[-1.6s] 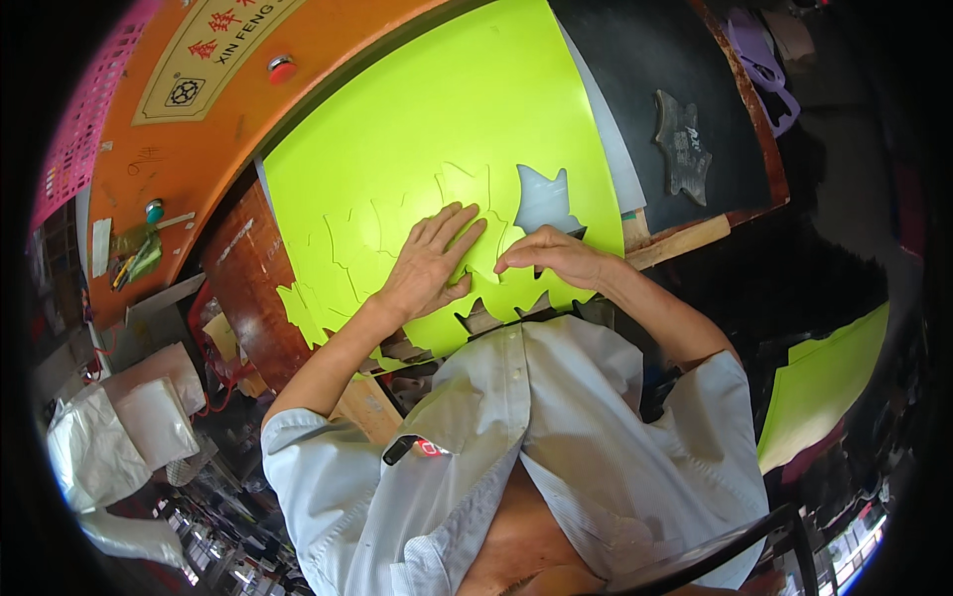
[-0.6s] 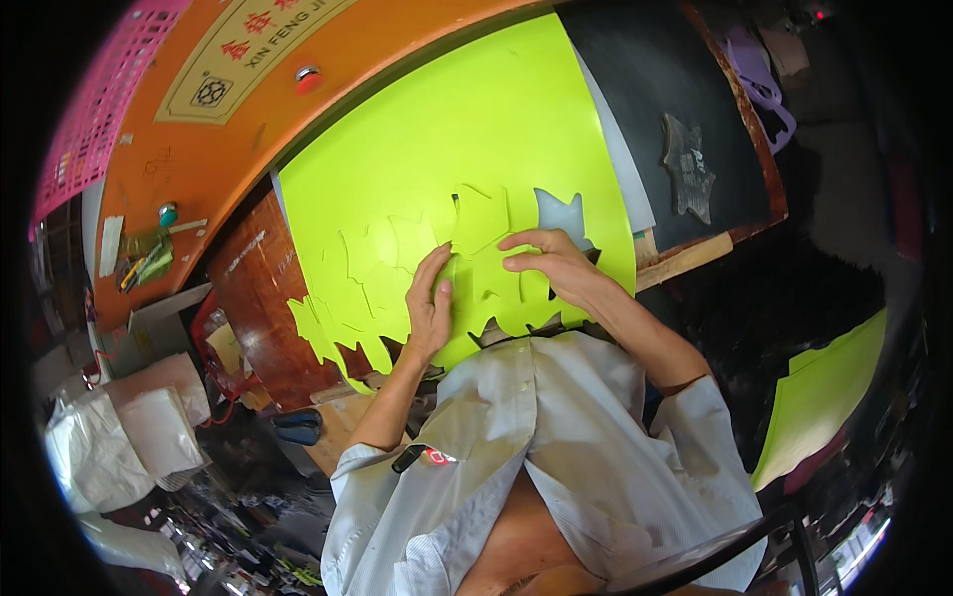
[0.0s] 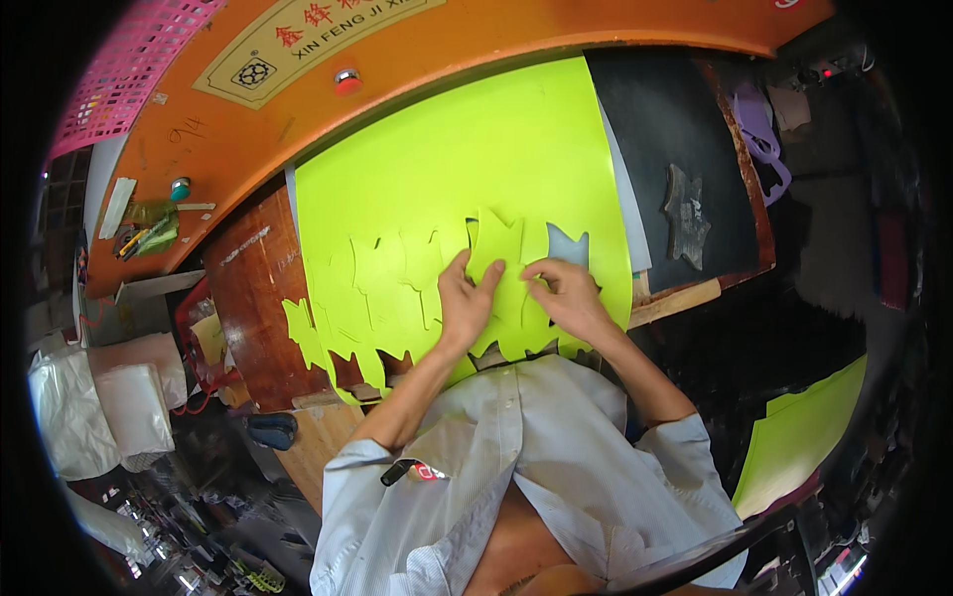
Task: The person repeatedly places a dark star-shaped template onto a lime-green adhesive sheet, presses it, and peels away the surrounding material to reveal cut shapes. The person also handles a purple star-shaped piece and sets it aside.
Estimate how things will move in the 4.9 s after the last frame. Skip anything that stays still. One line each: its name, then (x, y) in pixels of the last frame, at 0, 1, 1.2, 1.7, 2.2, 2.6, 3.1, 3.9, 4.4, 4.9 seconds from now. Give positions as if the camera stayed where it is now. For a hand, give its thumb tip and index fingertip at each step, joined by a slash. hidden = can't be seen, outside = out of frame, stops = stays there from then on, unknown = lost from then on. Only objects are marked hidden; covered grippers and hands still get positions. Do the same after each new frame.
bunch of lime-green star cutouts: (494, 247) (499, 263) (497, 260) (497, 287) (513, 301) (528, 321) (524, 293) (532, 382) (522, 406) (484, 296)
left hand: (501, 261)/(494, 252) (508, 277)/(508, 268) (510, 277)/(509, 270) (509, 303)/(507, 289) (518, 315)/(518, 310) (522, 326)/(528, 306) (528, 307)/(528, 287) (530, 377)/(545, 362) (520, 403)/(537, 390) (494, 297)/(500, 285)
right hand: (536, 276)/(535, 271) (486, 164)/(489, 165) (485, 165)/(489, 166) (486, 165)/(490, 168) (487, 163)/(491, 166) (489, 160)/(493, 162) (514, 179)/(516, 178) (516, 176)/(520, 176) (514, 174)/(518, 173) (545, 257)/(554, 242)

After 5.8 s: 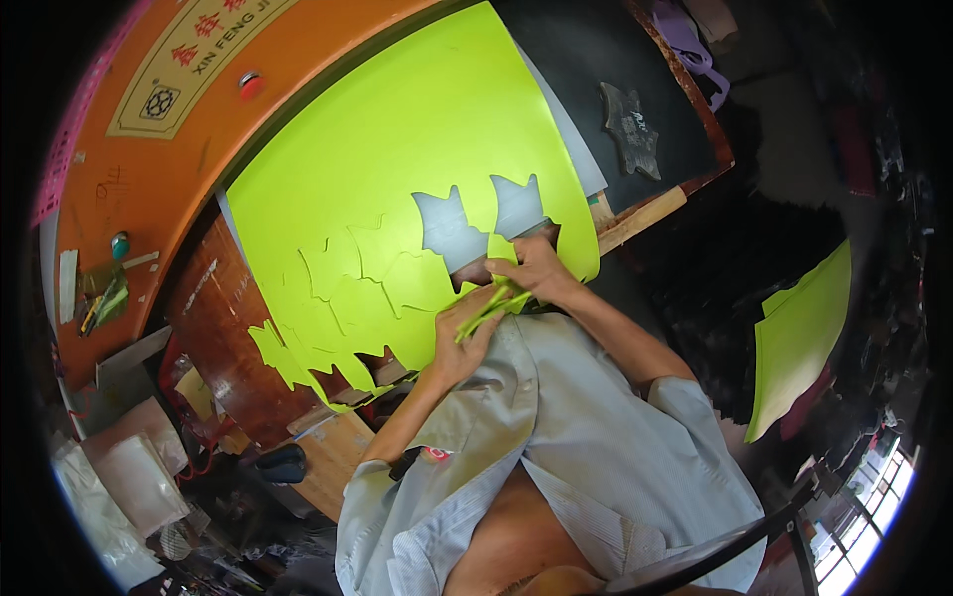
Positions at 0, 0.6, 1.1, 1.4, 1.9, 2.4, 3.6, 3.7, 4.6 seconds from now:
bunch of lime-green star cutouts: (488, 308) (501, 332) (498, 349) (495, 358) (433, 281) (365, 271) hidden hidden (458, 256)
left hand: (498, 310)/(498, 292) (508, 332)/(519, 303) (507, 350)/(522, 323) (502, 357)/(519, 331) (466, 293)/(469, 286) (386, 280)/(383, 264) (419, 306)/(409, 261) (414, 303)/(406, 262) (407, 346)/(391, 323)
right hand: (490, 266)/(492, 268) (499, 264)/(515, 272) (499, 258)/(516, 266) (498, 252)/(511, 259) (501, 258)/(516, 265) (477, 284)/(489, 273) (469, 270)/(481, 224) (460, 271)/(465, 221) (438, 319)/(419, 278)

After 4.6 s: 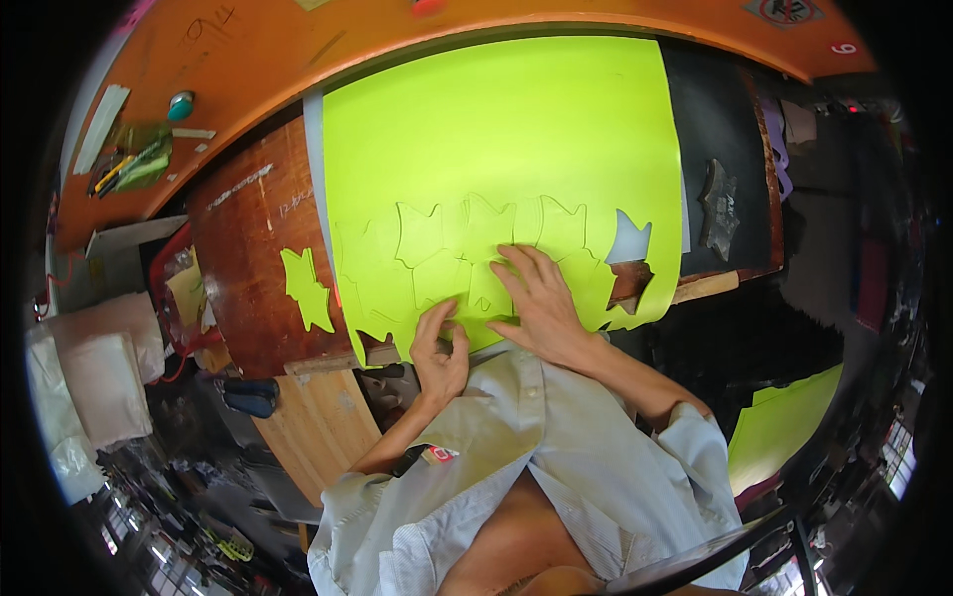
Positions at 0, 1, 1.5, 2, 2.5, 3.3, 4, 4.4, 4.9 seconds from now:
bunch of lime-green star cutouts: (490, 246) (496, 232) (492, 255) (484, 268) (488, 268) (345, 339) (295, 244) stops
bunch of lime-green star cutouts: (427, 256) (427, 256) (427, 256) (427, 256) (427, 256) (427, 256) (427, 256) (427, 256) (421, 232)
left hand: (457, 327)/(450, 300) (490, 263)/(497, 268) (497, 262)/(492, 269) (490, 274)/(463, 308) (486, 266)/(480, 276) (375, 339)/(385, 320) (433, 227)/(394, 216) (383, 253)/(376, 236) (433, 234)/(431, 228)
right hand: (502, 313)/(503, 268) (524, 294)/(519, 264) (520, 152)/(526, 141) (498, 163)/(505, 143) (444, 171)/(453, 143) (441, 149)/(449, 126) (457, 258)/(453, 252) (452, 264)/(445, 261) (462, 256)/(459, 255)

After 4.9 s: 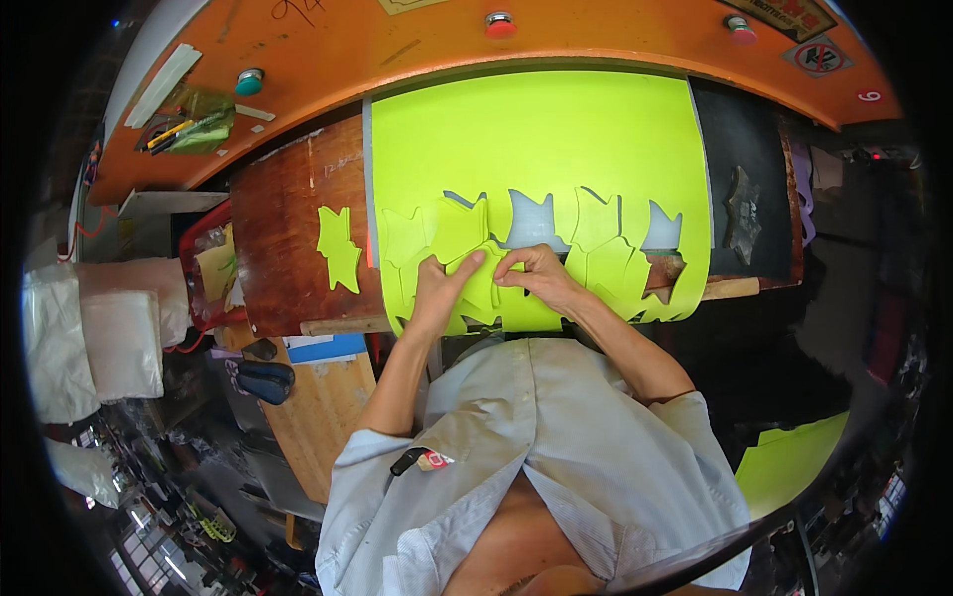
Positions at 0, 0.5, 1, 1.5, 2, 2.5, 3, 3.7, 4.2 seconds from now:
bunch of lime-green star cutouts: (466, 250) (467, 296) (480, 310) (486, 325) (459, 307) (361, 319) (337, 224) stops
bunch of lime-green star cutouts: (405, 250) (405, 250) (405, 250) (405, 250) (405, 250) (405, 250) (403, 228) (409, 241) (354, 240)
left hand: (473, 254)/(471, 248) (480, 301)/(479, 286) (488, 322)/(489, 301) (492, 326)/(496, 303) (480, 322)/(477, 307) (390, 334)/(392, 316) (430, 235)/(426, 230) (406, 231)/(411, 229) (346, 247)/(365, 236)
right hand: (497, 278)/(494, 277) (504, 263)/(514, 255) (500, 268)/(513, 268) (499, 267)/(512, 271) (500, 261)/(512, 263) (507, 249)/(522, 245) (430, 253)/(439, 258) (433, 252)/(436, 259) (439, 231)/(443, 253)

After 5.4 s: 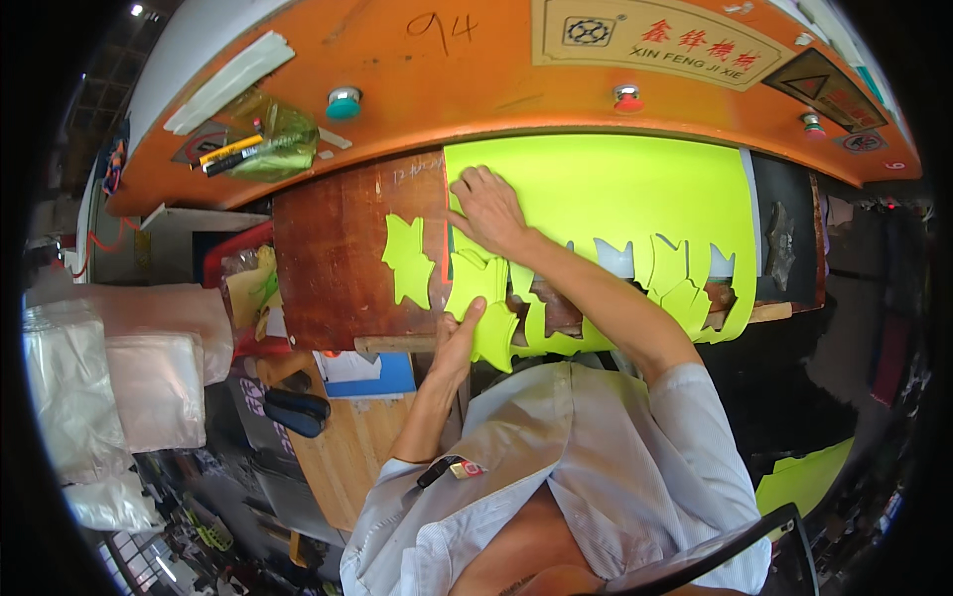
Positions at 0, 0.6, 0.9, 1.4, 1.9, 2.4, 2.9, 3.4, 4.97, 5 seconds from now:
large lime-green sheet: (603, 221) (603, 221) (603, 221) (603, 221) (603, 221) (603, 221) (603, 221) (603, 221) (618, 209) (618, 208)
bunch of lime-green star cutouts: (677, 286) (677, 286) (677, 286) (669, 284) (657, 284) (664, 286) (686, 285) (696, 297) (646, 321) (647, 321)
bunch of lime-green star cutouts: (479, 305) (397, 267) (402, 245) (406, 254) stops
left hand: (480, 305)/(485, 308) (403, 275)/(405, 276) (403, 249)/(373, 245) (614, 321)/(612, 296) (637, 299)/(640, 298) (633, 296)/(633, 298) (627, 290)/(612, 308) (638, 301)/(626, 298) (656, 334)/(669, 321) (656, 335)/(669, 321)
right hand: (452, 212)/(462, 193) (453, 198)/(457, 188) (520, 250)/(524, 243) (663, 328)/(687, 303) (654, 327)/(674, 302) (658, 323)/(664, 308) (681, 309)/(676, 302) (694, 303)/(683, 303) (672, 285)/(674, 285) (672, 284)/(675, 285)

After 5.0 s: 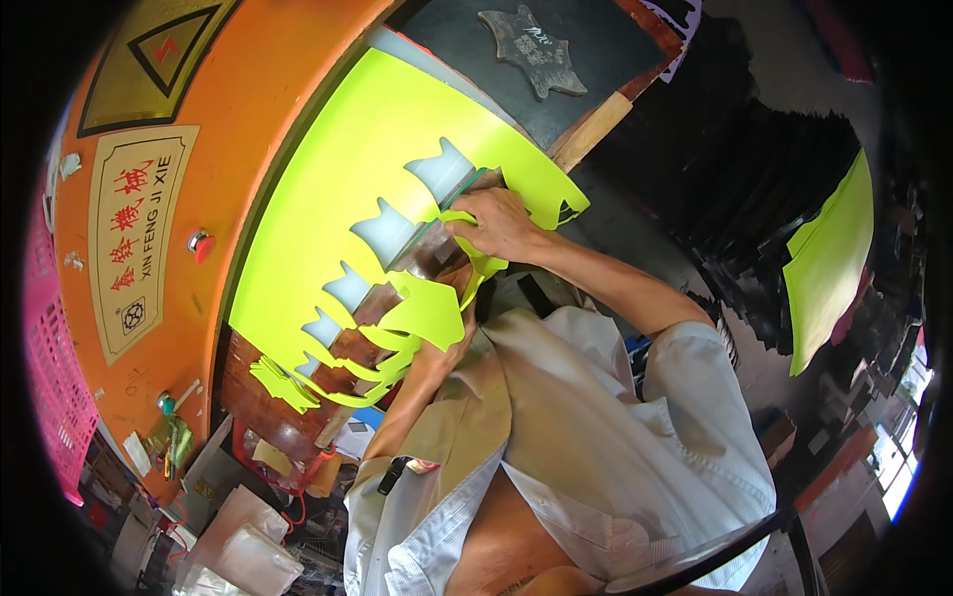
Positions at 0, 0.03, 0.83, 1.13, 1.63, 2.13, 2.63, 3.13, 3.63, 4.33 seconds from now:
large lime-green sheet: (372, 197) (372, 195) (373, 192) (376, 184) (369, 196) (370, 199) (357, 213) (371, 220) (364, 219) (379, 228)
dark star-shaped cutting die: (532, 52) (532, 52) (532, 52) (532, 52) (532, 52) (532, 52) (532, 52) (532, 52) (532, 52) (466, 20)
bunch of lime-green star cutouts: (426, 310) (426, 309) (437, 263) (448, 264) (473, 284) (439, 354) (275, 398) (266, 385) stops
left hand: (470, 290)/(470, 268) (471, 291)/(471, 269) (472, 275)/(467, 261) (481, 270)/(475, 250) (507, 291)/(503, 276) (480, 347)/(471, 320) (303, 387)/(303, 379) (312, 390)/(302, 396) (286, 368)/(287, 373) (378, 314)/(368, 319)
right hand: (449, 229)/(460, 220) (449, 228)/(460, 219) (436, 228)/(453, 223) (440, 219)/(456, 215) (441, 212)/(457, 199) (438, 212)/(453, 199) (422, 180)/(447, 183) (432, 184)/(444, 180) (390, 176)/(415, 169) (467, 36)/(485, 9)

